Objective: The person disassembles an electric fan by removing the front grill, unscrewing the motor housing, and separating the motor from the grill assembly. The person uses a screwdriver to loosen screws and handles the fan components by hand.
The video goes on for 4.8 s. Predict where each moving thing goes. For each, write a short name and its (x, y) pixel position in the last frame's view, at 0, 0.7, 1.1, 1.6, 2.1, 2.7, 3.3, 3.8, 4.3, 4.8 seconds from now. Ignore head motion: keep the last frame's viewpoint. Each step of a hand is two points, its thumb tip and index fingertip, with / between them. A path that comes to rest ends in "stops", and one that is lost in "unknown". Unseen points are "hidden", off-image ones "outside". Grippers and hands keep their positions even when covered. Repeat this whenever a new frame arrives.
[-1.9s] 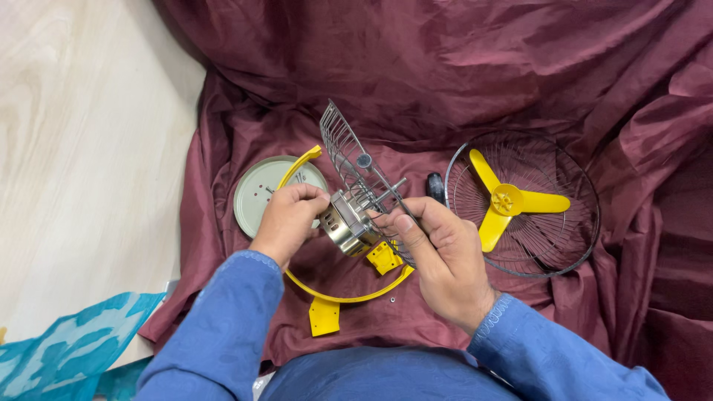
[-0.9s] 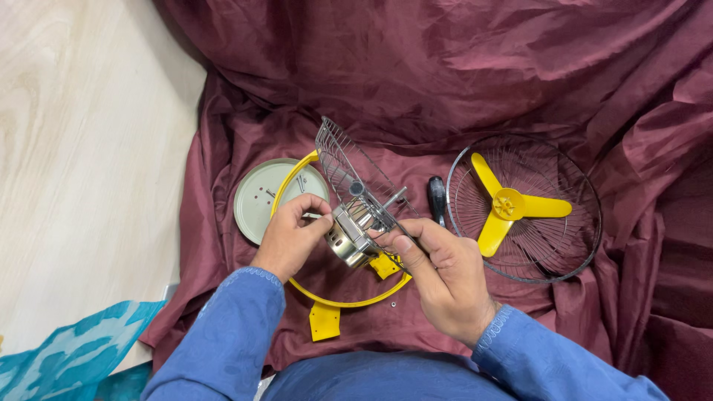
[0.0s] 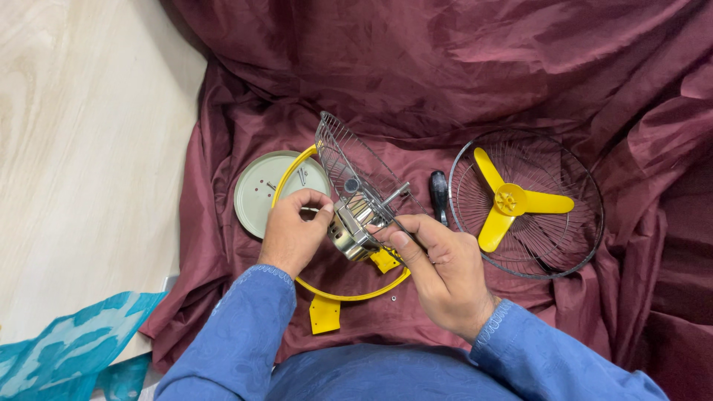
right hand: (395, 234)/(381, 228) (396, 235)/(382, 228) (394, 237)/(379, 228) (392, 236)/(379, 229) (392, 238)/(377, 228) (392, 237)/(378, 227) (392, 236)/(377, 227) (390, 239)/(377, 228) (387, 245)/(375, 235) (384, 247)/(372, 237)

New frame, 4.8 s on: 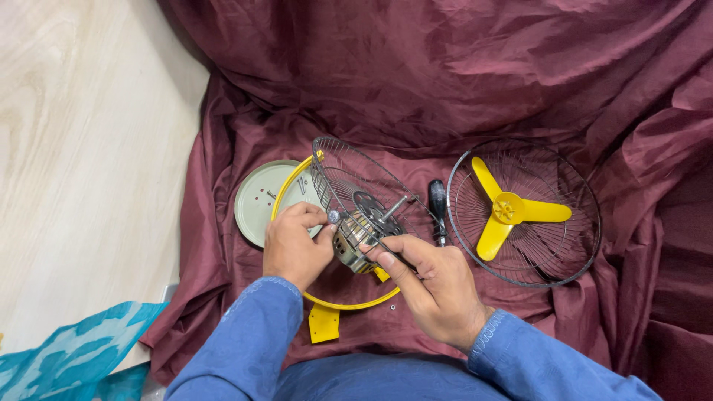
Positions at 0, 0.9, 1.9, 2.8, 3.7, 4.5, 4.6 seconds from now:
metal fan motor with attached black wire rear grill: (360, 236) (360, 240) (368, 221) (353, 209) (371, 239) stops
left hand: (330, 228)/(327, 221) (336, 228)/(336, 226) (327, 201)/(330, 197) (376, 220)/(326, 174) (368, 274)/(359, 215) (344, 243)/(348, 232) (342, 242)/(344, 235)
right hand: (383, 257)/(371, 247) (387, 259)/(375, 249) (447, 212)/(425, 214) (448, 224)/(431, 223) (408, 243)/(405, 234) (410, 239)/(408, 227) (409, 237)/(407, 226)

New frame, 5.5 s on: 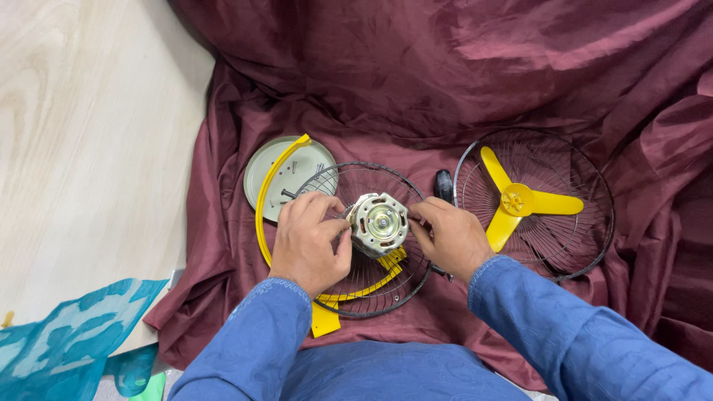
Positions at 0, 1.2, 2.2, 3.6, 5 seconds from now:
left hand: (346, 234)/(346, 228) (342, 236)/(340, 227) (354, 254)/(341, 229) (353, 242)/(348, 233) (349, 237)/(352, 231)
right hand: (412, 225)/(410, 213) (350, 237)/(360, 221) (354, 236)/(354, 226) (378, 243)/(369, 234) (362, 230)/(368, 227)

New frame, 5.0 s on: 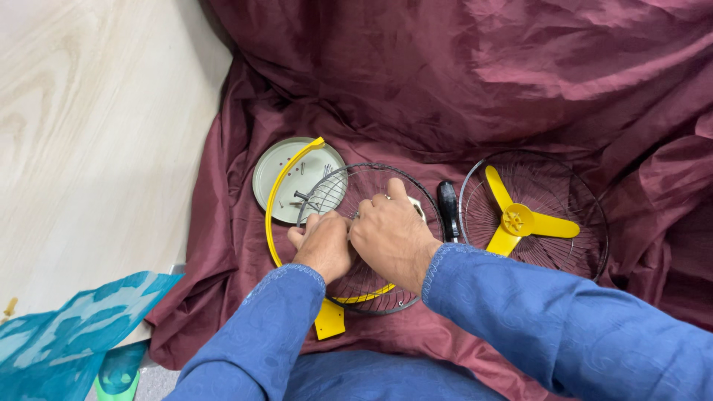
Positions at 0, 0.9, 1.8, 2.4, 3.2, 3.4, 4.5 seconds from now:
left hand: (352, 244)/(355, 238) (369, 249)/(357, 249) (356, 240)/(362, 244) (356, 239)/(363, 246) (357, 242)/(361, 239) (360, 240)/(363, 241) (369, 242)/(361, 241)
right hand: (370, 238)/(375, 235) (377, 238)/(381, 237) (392, 247)/(384, 233) (384, 252)/(385, 243) (379, 243)/(379, 241) stops

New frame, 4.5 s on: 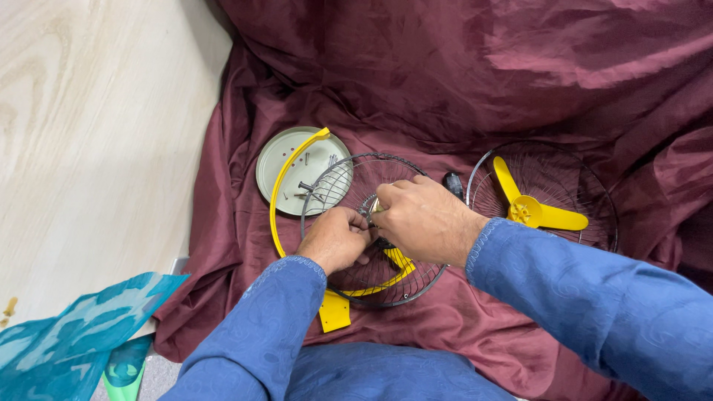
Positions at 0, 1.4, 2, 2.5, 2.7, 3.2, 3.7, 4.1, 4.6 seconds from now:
right hand: (385, 240)/(389, 229) (389, 236)/(380, 231) (386, 234)/(388, 233) (385, 235)/(385, 233) (387, 235)/(389, 227) (381, 235)/(381, 219) (387, 232)/(390, 230) (381, 226)/(386, 219) (379, 240)/(383, 231)

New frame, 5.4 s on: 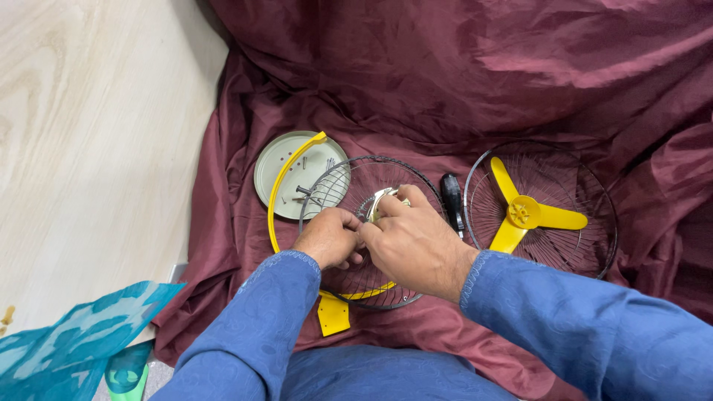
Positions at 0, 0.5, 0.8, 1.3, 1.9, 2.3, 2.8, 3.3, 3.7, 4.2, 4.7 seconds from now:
left hand: (363, 237)/(364, 235) (360, 237)/(360, 224) (362, 236)/(355, 225) (363, 233)/(358, 225) (356, 220)/(352, 219) (333, 189)/(323, 187) (367, 199)/(362, 196) (385, 202)/(375, 199) (379, 200)/(376, 197) (368, 205)/(369, 199) (371, 196)/(368, 194)
right hand: (375, 251)/(377, 240) (375, 245)/(377, 239) (372, 239)/(372, 229) (377, 242)/(378, 234) (380, 234)/(375, 229) (370, 212)/(362, 208) (380, 212)/(376, 198) (399, 218)/(397, 203) (397, 235)/(395, 208) (406, 242)/(402, 221) (408, 244)/(409, 227)

